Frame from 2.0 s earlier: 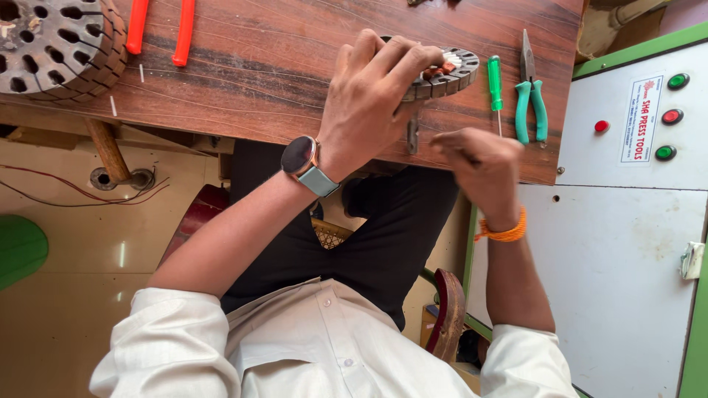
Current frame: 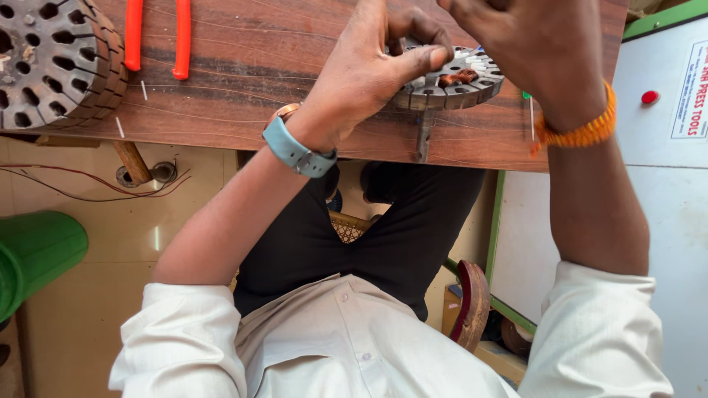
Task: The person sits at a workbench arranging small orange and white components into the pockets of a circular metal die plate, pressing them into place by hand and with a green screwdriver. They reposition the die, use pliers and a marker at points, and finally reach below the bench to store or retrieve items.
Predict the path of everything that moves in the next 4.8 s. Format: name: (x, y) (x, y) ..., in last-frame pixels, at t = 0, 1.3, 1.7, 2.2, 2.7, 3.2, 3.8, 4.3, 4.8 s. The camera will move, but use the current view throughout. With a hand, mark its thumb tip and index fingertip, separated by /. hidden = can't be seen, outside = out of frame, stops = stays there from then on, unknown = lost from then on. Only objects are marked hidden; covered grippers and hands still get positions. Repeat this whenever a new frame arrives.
slotted metal disc with shaft and copper coil: (448, 82) (439, 73) (426, 70) (420, 71) (420, 71) (420, 71) (420, 71) (421, 58) outside
grey marker pen: hidden (475, 50) (475, 50) (460, 99) (455, 232) (396, 226) (401, 318) (556, 255) (607, 96)
blue marker cap: hidden (482, 44) (482, 44) (475, 48) (434, 215) (371, 183) hidden hidden hidden
left hand: (441, 58)/outside (414, 90)/(429, 56) (398, 86)/(413, 47) (373, 104)/(366, 32) (391, 227)/(403, 159) (348, 171)/(364, 158) outside (392, 78)/(423, 25) outside

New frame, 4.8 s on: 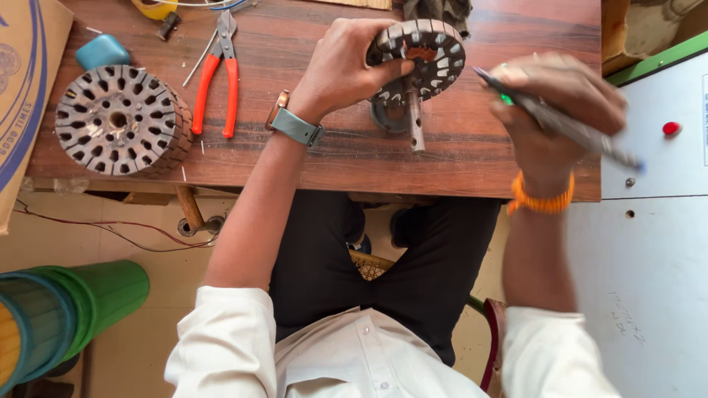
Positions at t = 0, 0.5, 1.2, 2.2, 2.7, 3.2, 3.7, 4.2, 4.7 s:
slotted metal disc with shaft and copper coil: (418, 60) (416, 60) (419, 58) (420, 60) (418, 87) (395, 167) stops
grey marker pen: (559, 119) (491, 65) (494, 80) (528, 66) (582, 62) (511, 150) (426, 255) (385, 261) (384, 275)
blue marker cap: hidden hidden hidden hidden hidden (305, 103) (325, 218) (322, 216) (324, 226)
left hand: (406, 66)/(400, 38) (412, 74)/(406, 27) (417, 82)/(413, 24) (417, 81)/(416, 28) (405, 107)/(419, 67) (287, 122)/(302, 64) (293, 172)/(308, 158) (289, 178)/(297, 160) (294, 188)/(295, 167)
right hand: (494, 99)/(520, 77) (439, 73)/(450, 51) (442, 80)/(455, 62) (482, 67)/(491, 48) (541, 19)/(563, 8) unknown

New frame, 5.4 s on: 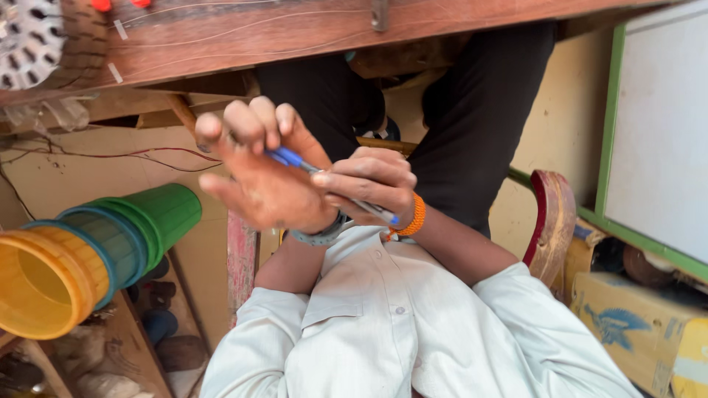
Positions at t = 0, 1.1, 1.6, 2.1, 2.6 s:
grey marker pen: (352, 196) outside hidden hidden hidden
left hand: (205, 184)/(233, 140) (220, 108)/(225, 104) (200, 70)/(208, 70) (238, 48)/(240, 43) (257, 44)/(258, 40)
right hand: (321, 194)/(324, 180) (365, 20)/outside (526, 27)/(525, 26) outside (346, 35)/(342, 25)

